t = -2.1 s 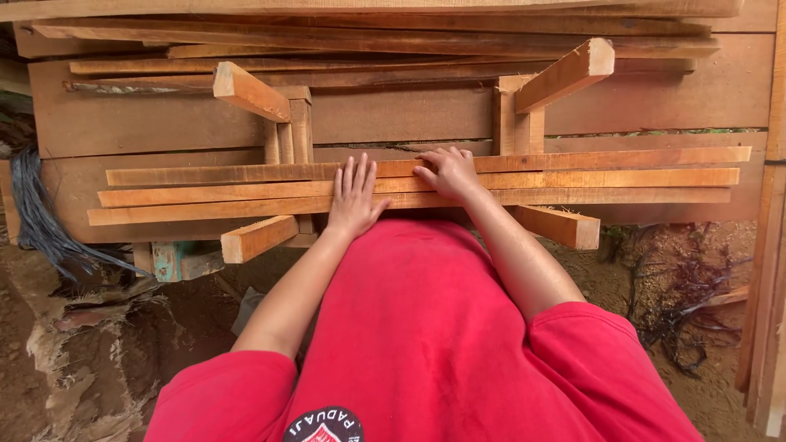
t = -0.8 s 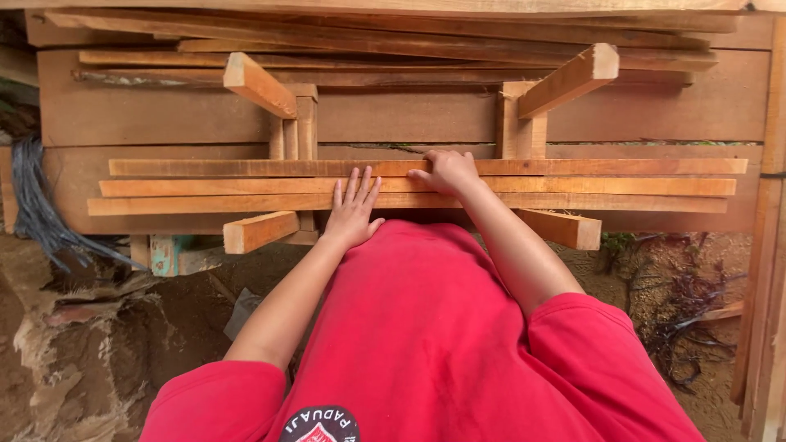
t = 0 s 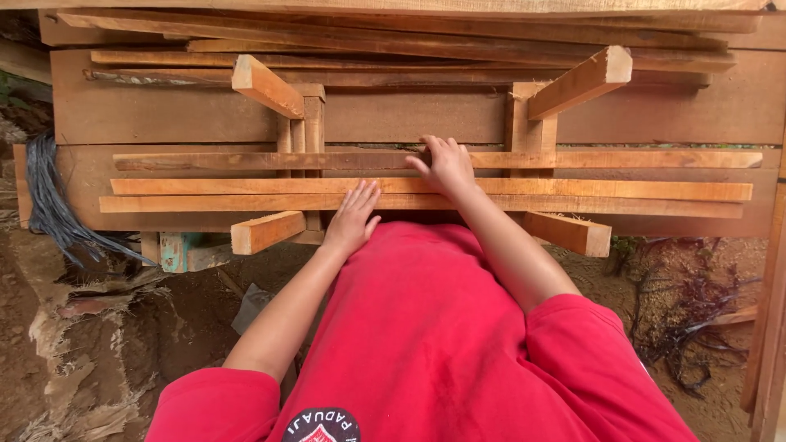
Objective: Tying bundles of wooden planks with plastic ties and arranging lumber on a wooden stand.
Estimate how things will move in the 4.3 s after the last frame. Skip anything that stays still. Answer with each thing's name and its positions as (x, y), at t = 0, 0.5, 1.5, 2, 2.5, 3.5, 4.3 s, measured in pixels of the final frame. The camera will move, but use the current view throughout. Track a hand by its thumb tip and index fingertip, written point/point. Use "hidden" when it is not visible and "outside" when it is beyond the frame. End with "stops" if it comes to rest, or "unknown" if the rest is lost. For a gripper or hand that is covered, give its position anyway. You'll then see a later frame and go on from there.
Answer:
left hand: (378, 217)/(380, 188) (381, 212)/(379, 189) (381, 214)/(380, 154) (379, 214)/(380, 154) (379, 213)/(380, 154) (378, 212)/(379, 152) (396, 165)/(380, 150)
right hand: (409, 161)/(423, 141) (403, 180)/(426, 173) (403, 175)/(427, 165) (402, 175)/(427, 165) (401, 175)/(426, 166) (402, 173)/(424, 164) (412, 119)/(428, 109)

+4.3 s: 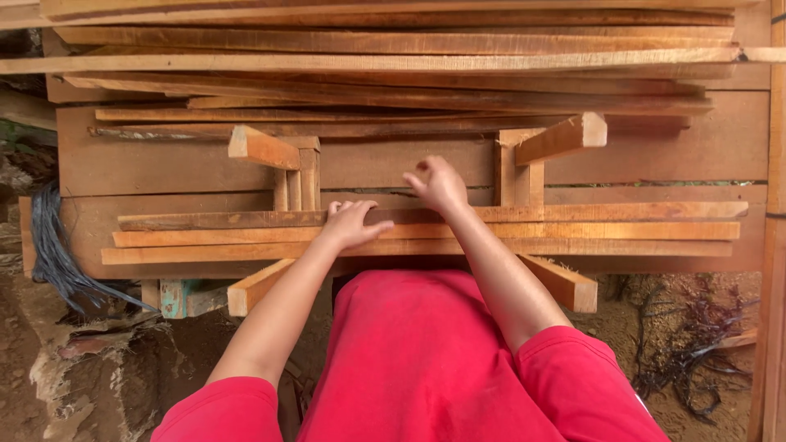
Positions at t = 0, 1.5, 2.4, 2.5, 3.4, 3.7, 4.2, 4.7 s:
long pale square-ended slat: (381, 63) (417, 202) (405, 186) (407, 188) (417, 206) (414, 209) (407, 227) (404, 243)
left hand: (390, 224)/(375, 206) (369, 216)/(364, 197) (378, 199)/(379, 177) (378, 200)/(380, 180) (389, 227)/(381, 200) (387, 232)/(378, 205) (373, 237)/(372, 215) (371, 254)/(369, 226)
right hand: (405, 180)/(419, 170) (442, 219)/(480, 210) (434, 200)/(435, 178) (434, 201)/(434, 180) (425, 210)/(439, 200) (427, 220)/(443, 206) (435, 246)/(435, 222) (438, 261)/(436, 243)

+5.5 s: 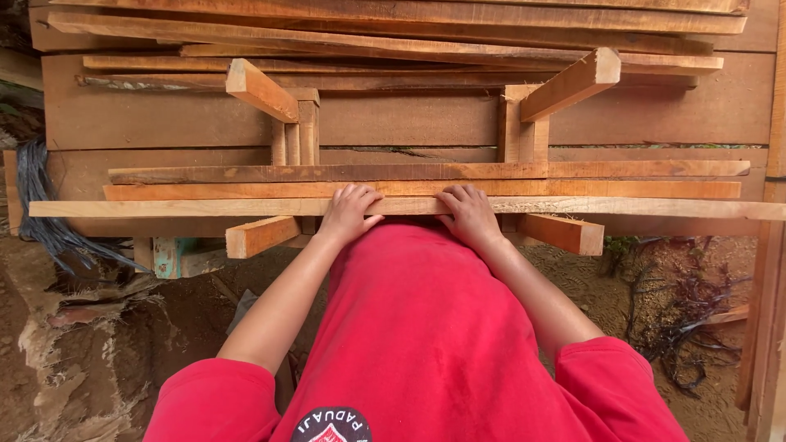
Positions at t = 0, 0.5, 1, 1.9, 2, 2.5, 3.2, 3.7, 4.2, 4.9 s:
brown slat with tapered, dark-streaked end: hidden hidden hidden hidden hidden hidden outside outside (418, 57) (418, 57)
left hand: (378, 218)/(378, 198) (378, 219)/(378, 198) (381, 219)/(380, 197) (391, 212)/(381, 188) (391, 196)/(380, 169) (385, 159)/(373, 164) outside outside outside outside
right hand: (442, 219)/(439, 195) (442, 218)/(439, 196) (424, 186)/(428, 170) (402, 177)/(418, 163) (404, 179)/(415, 162) (422, 160)/(431, 163) outside outside outside outside

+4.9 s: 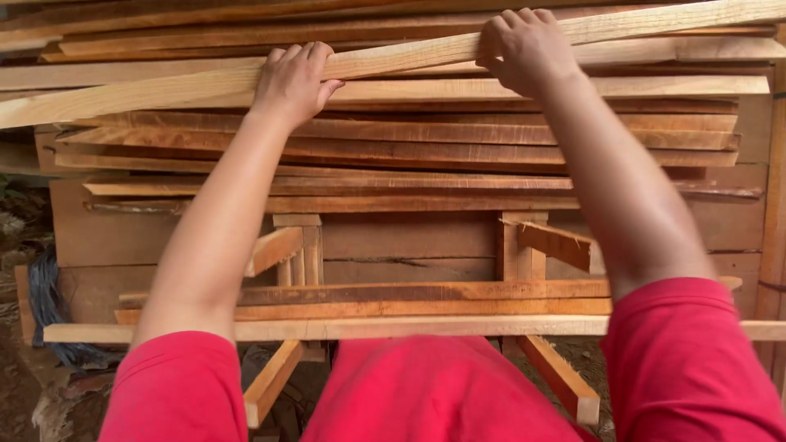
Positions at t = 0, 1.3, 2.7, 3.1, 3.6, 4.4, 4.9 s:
pale slat with pointed tip: (399, 56) (399, 250) (407, 282) (408, 296) (408, 314) stops
left hand: (340, 79)/(323, 52) (371, 251)/(373, 231) (376, 273)/(368, 262) (378, 294)/(375, 274) (376, 309)/(371, 293) (383, 324)/(378, 303) (378, 326)/(375, 306)
right hand: (480, 55)/(493, 39) (434, 258)/(430, 239) (434, 280)/(442, 269) (435, 300)/(441, 283) (430, 322)/(437, 303) (428, 329)/(435, 314) (440, 334)/(445, 315)

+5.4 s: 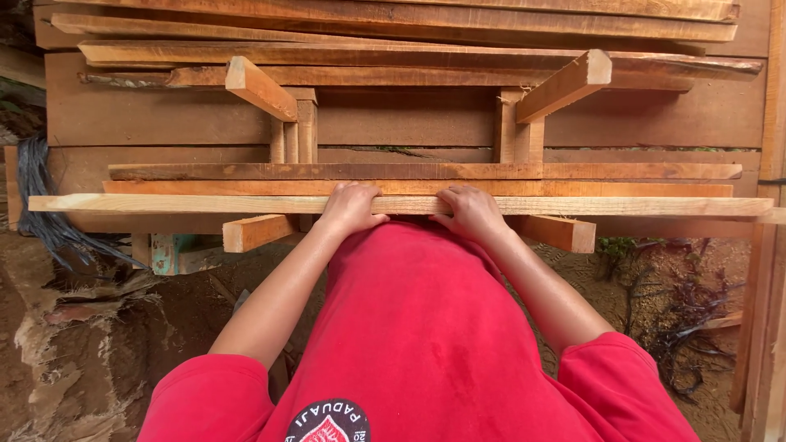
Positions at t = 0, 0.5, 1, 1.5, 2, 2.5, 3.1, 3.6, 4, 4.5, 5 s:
long pale straight slat: hidden hidden hidden hidden hidden hidden hidden outside outside (427, 19) (414, 93)
left hand: (382, 218)/(378, 198) (384, 221)/(380, 196) (382, 221)/(378, 199) (382, 220)/(380, 198) (388, 215)/(381, 190) (390, 217)/(385, 188) (393, 134)/(387, 123) outside outside (379, 40)/(371, 18) (384, 111)/(382, 88)
right hand: (437, 219)/(441, 200) (432, 220)/(441, 199) (439, 218)/(438, 197) (437, 217)/(437, 195) (395, 165)/(423, 169) (398, 171)/(424, 172) (418, 85)/(423, 88) outside outside (480, 38)/(514, 44) (461, 120)/(467, 101)

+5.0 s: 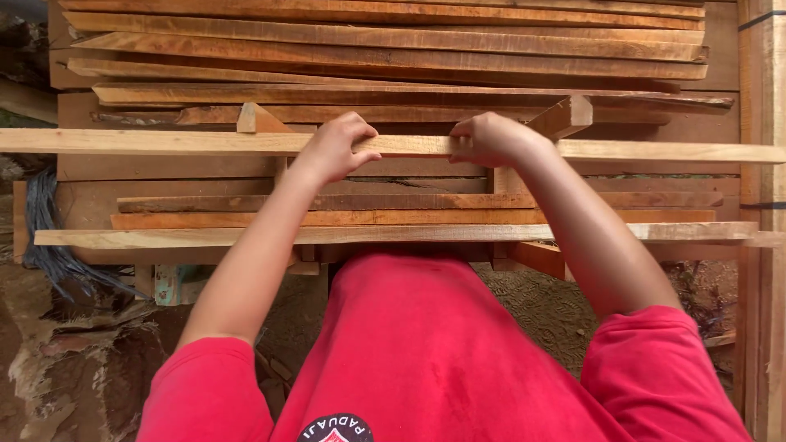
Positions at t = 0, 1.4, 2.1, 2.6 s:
long pale straight slat: (405, 145) (397, 184) (396, 201) (392, 204)
left hand: (377, 160)/(374, 138) (372, 184)/(367, 179) (376, 214)/(365, 194) (375, 212)/(366, 197)
right hand: (451, 168)/(456, 148) (420, 184)/(437, 179) (424, 210)/(431, 193) (431, 203)/(436, 195)

